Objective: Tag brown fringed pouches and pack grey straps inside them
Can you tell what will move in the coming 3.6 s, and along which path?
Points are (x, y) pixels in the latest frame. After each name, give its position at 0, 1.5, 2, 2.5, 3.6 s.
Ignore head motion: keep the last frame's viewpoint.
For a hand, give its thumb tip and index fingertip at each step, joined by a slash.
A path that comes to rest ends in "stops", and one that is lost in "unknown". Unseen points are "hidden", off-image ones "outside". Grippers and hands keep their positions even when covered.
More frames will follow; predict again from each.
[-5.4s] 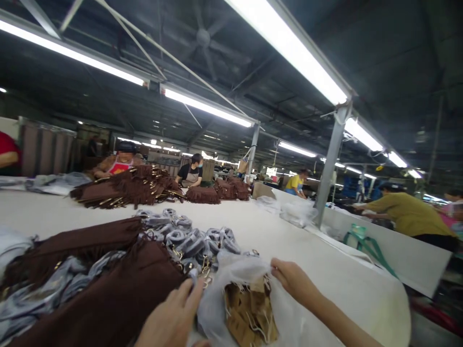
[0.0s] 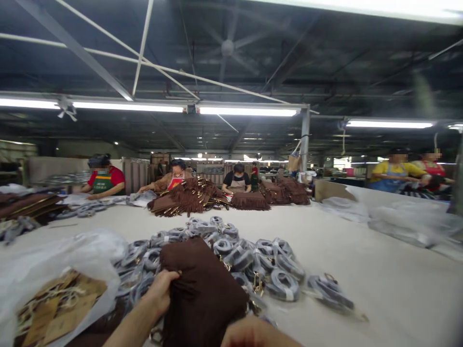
brown fringed pouch: (203, 289) (208, 290) (202, 295) (221, 290) (53, 319)
left hand: (184, 278)/(182, 271) (220, 331)/(223, 325) (245, 326)/(245, 331) (157, 316)/(157, 318) outside

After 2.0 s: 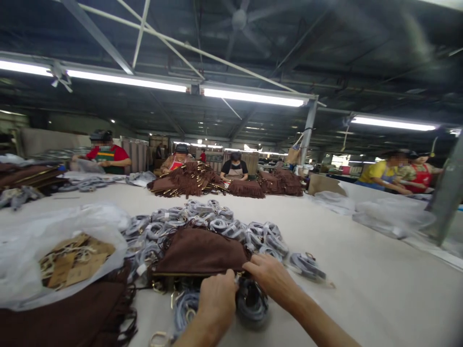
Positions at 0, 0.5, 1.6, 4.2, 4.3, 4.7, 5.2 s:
white plastic bag of brown paper tags: (69, 258) (69, 258) (69, 258) (69, 258) (69, 258) (58, 262) (79, 254)
brown fringed pouch: (203, 253) (218, 251) (77, 256) stops
left hand: (234, 283)/(234, 286) (159, 273)/(160, 274) outside/(152, 334) outside outside outside (41, 331)/(64, 305)
right hand: (252, 269)/(248, 274) (271, 274)/(262, 275) (212, 320)/(207, 333) unknown

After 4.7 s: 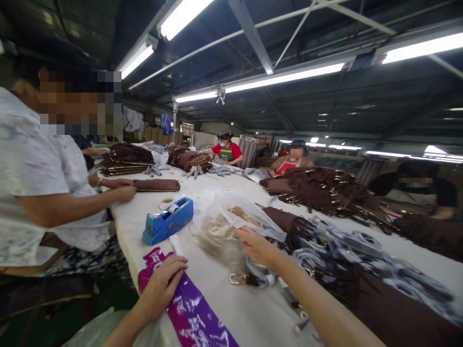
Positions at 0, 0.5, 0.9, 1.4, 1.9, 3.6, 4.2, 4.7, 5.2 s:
white plastic bag of brown paper tags: (235, 227) (240, 226) (233, 225) (235, 228) (350, 255) stops
small clear bag of pins: hidden (223, 261) (219, 263) (219, 272) (211, 274) (190, 249) hidden hidden hidden
left hand: (182, 269)/(188, 271) (219, 267)/(227, 257) (211, 260)/(223, 248) (213, 252)/(224, 252) (205, 256)/(213, 258) unknown
right hand: (244, 244)/(230, 237) (243, 261)/(233, 257) (236, 262)/(228, 257) (213, 301)/(211, 305) (232, 280)/(230, 281) unknown

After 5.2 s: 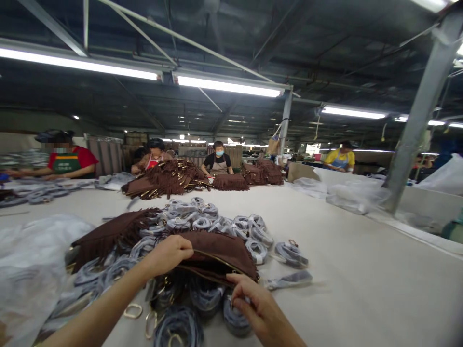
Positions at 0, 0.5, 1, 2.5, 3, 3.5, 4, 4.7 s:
brown fringed pouch: (213, 255) (210, 258) (200, 256) (191, 266) (189, 265) (189, 264) (193, 264) (201, 263)
coiled grey strap: (178, 333) (178, 333) (178, 333) hidden hidden hidden hidden outside
left hand: (191, 253)/(181, 260) (191, 236)/(185, 247) (229, 266)/(238, 272) (233, 267)/(239, 256) (237, 265)/(240, 255) (234, 256)/(238, 251) (236, 254)/(237, 252) (208, 329)/(210, 330)
right hand: (237, 301)/(235, 309) (234, 274)/(234, 282) (238, 257)/(243, 265) (248, 255)/(249, 262) (249, 256)/(250, 262) (248, 269)/(246, 270) (244, 257)/(238, 259) (242, 257)/(240, 260)

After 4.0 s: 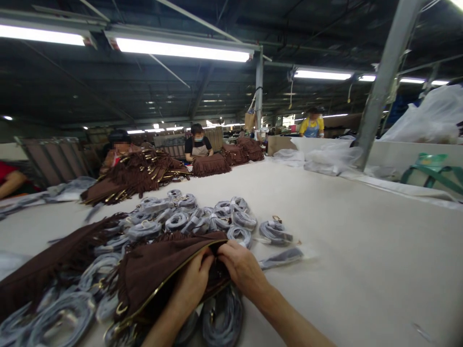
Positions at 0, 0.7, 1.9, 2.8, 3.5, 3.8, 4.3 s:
brown fringed pouch: (172, 270) (177, 275) (185, 272) (170, 274) stops
coiled grey strap: hidden outside (171, 262) (210, 253) stops
left hand: (211, 256)/(215, 252) outside (157, 282)/(182, 271) (210, 257)/(209, 266) (209, 255)/(209, 260) (208, 250)/(215, 252) (211, 252)/(219, 254)
right hand: (222, 256)/(215, 260) (216, 261)/(215, 265) (214, 271)/(214, 277) (220, 255)/(223, 263) (223, 247)/(227, 252) (224, 247)/(226, 251) (221, 251)/(222, 256)

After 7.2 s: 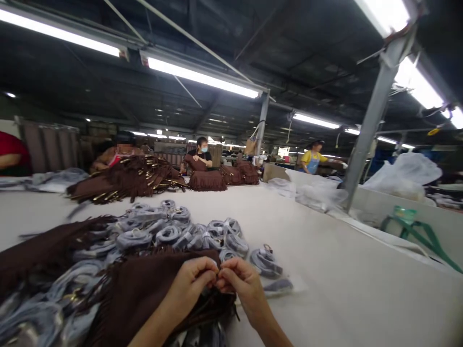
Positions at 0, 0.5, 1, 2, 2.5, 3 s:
coiled grey strap: (206, 270) (192, 270) (193, 271) (190, 277) (184, 335) hidden
left hand: (216, 274)/(218, 282) (214, 279)/(215, 273) (215, 277)/(215, 274) (159, 334)/(165, 330) (159, 265)/(163, 274) outside/(167, 341)
right hand: (224, 269)/(223, 273) (220, 273)/(219, 280) (219, 278)/(219, 285) (187, 292)/(197, 279) outside (192, 330)/(177, 325)

